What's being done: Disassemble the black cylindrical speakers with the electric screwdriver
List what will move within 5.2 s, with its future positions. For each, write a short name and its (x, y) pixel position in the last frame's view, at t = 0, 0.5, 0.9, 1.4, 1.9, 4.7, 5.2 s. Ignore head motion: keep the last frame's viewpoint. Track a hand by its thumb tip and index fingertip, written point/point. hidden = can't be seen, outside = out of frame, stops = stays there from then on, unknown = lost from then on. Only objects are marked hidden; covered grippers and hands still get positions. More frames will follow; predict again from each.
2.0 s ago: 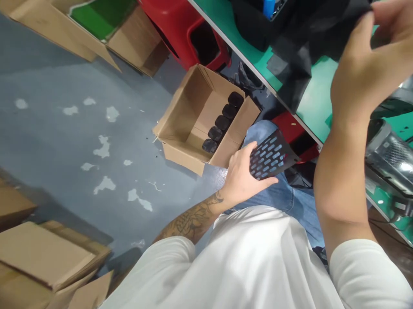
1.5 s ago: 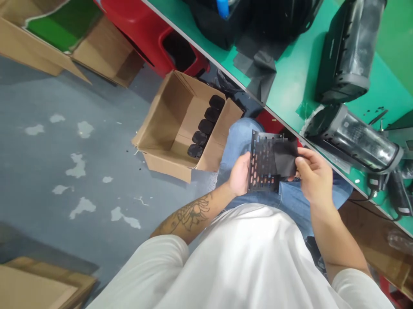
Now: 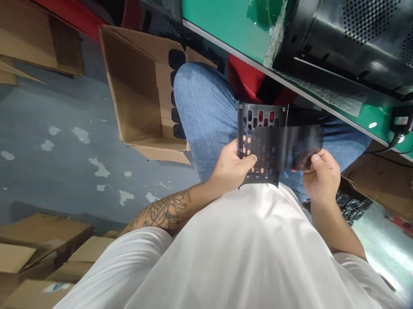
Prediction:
black slotted grille panel: (261, 142) (261, 148) (265, 144) (269, 143) (270, 144) (226, 128) (223, 126)
black mesh fabric sheet: (287, 148) (317, 140) (264, 147) (269, 145) (270, 146) (220, 129) (218, 129)
left hand: (258, 161)/(254, 151) (263, 147)/(261, 145) (251, 134)/(261, 142) (263, 168)/(266, 145) (265, 171)/(270, 147) (212, 138)/(227, 120) (186, 124)/(211, 110)
right hand: (312, 154)/(306, 161) (320, 161)/(313, 155) (262, 179)/(265, 170) (267, 182)/(272, 173) (270, 179)/(274, 162) unknown

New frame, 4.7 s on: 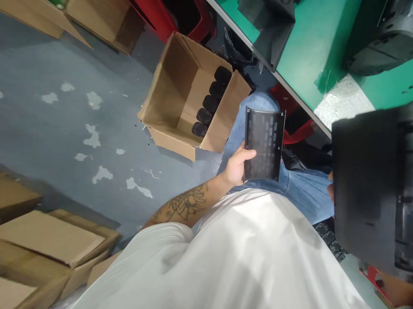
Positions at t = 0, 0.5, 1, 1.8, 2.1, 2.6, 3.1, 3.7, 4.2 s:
black slotted grille panel: (264, 144) (260, 142) (235, 131) hidden hidden hidden (255, 169) (280, 177) (307, 184)
black mesh fabric sheet: (264, 145) (260, 143) (236, 132) hidden hidden hidden hidden hidden hidden
black cylindrical speaker body: hidden hidden (295, 132) (234, 112) (248, 112) (270, 123) (277, 168) (296, 177) (300, 175)
left hand: (255, 150)/(263, 139) (234, 132)/(254, 127) (216, 127)/(239, 126) (212, 120)/(218, 107) (216, 121)/(223, 107) (240, 128)/(246, 119) (256, 152)/(264, 115) (290, 153)/(283, 121) (311, 172)/(312, 133)

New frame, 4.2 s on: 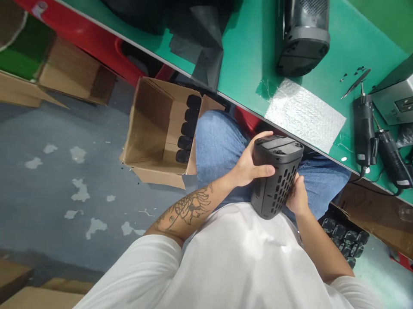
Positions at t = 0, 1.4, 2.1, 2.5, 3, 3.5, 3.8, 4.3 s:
black slotted grille panel: (284, 184) hidden hidden hidden hidden hidden hidden (309, 212)
black cylindrical speaker body: (276, 176) (280, 171) (286, 173) (289, 175) (282, 175) (286, 181) (286, 188) (301, 193)
left hand: (273, 172)/(273, 134) (289, 196)/(265, 149) (293, 199)/(274, 156) (292, 204)/(276, 160) (290, 200)/(265, 160) (281, 209)/(267, 165) (277, 218)/(273, 165) (293, 223)/(286, 169)
right hand: (294, 178)/(275, 161) (275, 201)/(286, 176) (279, 206)/(286, 180) (283, 207)/(292, 186) (280, 207)/(288, 184) (276, 220)/(286, 185) (308, 211)/(303, 178) (324, 202)/(314, 169)

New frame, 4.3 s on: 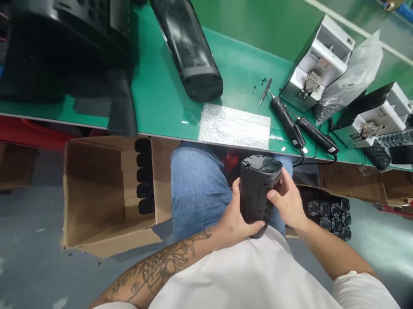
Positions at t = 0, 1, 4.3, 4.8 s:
black slotted grille panel: (271, 204) (241, 123) (241, 128) (251, 127)
black cylindrical speaker body: (259, 191) (241, 125) (241, 130) (248, 129)
black electric screwdriver: (287, 123) (287, 123) (391, 28) (371, 108)
left hand: (264, 221)/(244, 175) (219, 137)/(195, 106) (264, 93)/(270, 85) (247, 144)/(263, 108)
right hand: (267, 192)/(266, 164) (258, 146)/(258, 108) outside/(375, 31) outside/(364, 64)

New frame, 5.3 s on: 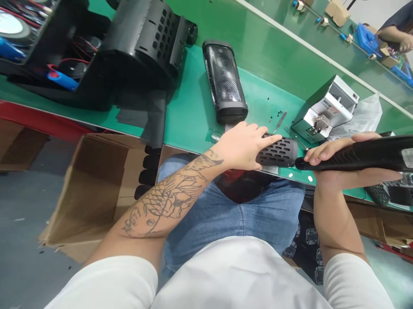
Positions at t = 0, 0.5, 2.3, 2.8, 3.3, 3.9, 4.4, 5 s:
black slotted grille panel: (265, 151) (265, 151) (267, 148) (268, 151) (266, 151) (269, 147) (264, 146) (251, 148)
black electric screwdriver: (361, 155) (355, 151) (339, 133) (313, 140) (327, 139) (384, 101) (358, 110) (285, 133)
left hand: (259, 165)/(278, 137) (261, 163)/(278, 137) (261, 158)/(270, 132) (260, 158)/(272, 133) (260, 159)/(271, 132) (269, 163)/(274, 135) (246, 161)/(250, 132) (248, 160)/(253, 133)
right hand: outside/(347, 142) (373, 170)/(329, 142) (344, 148)/(294, 129) (325, 168)/(282, 140) (338, 170)/(287, 139) outside/(356, 100) unknown

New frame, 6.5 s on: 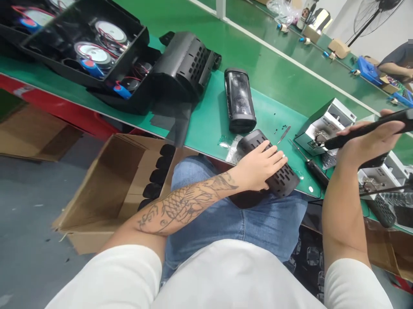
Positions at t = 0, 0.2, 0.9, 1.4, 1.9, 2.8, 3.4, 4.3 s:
black slotted grille panel: (271, 165) (263, 152) (261, 153) (261, 153) (261, 154) (265, 154) stops
black cylindrical speaker body: (268, 164) (261, 154) (260, 153) (261, 154) (261, 155) (262, 154) stops
black electric screwdriver: (371, 131) (374, 161) (347, 144) (343, 149) (346, 154) (351, 156) (312, 144) (346, 141)
left hand: (267, 182)/(286, 160) (273, 168)/(279, 141) (274, 167)/(277, 140) (273, 167)/(277, 141) (274, 168)/(277, 141) (261, 168)/(274, 142) stops
right hand: outside/(378, 115) outside/(401, 121) (364, 151)/(324, 140) (352, 157)/(318, 146) (380, 158)/(329, 140) outside/(366, 114) (317, 157)/(287, 140) outside/(362, 106)

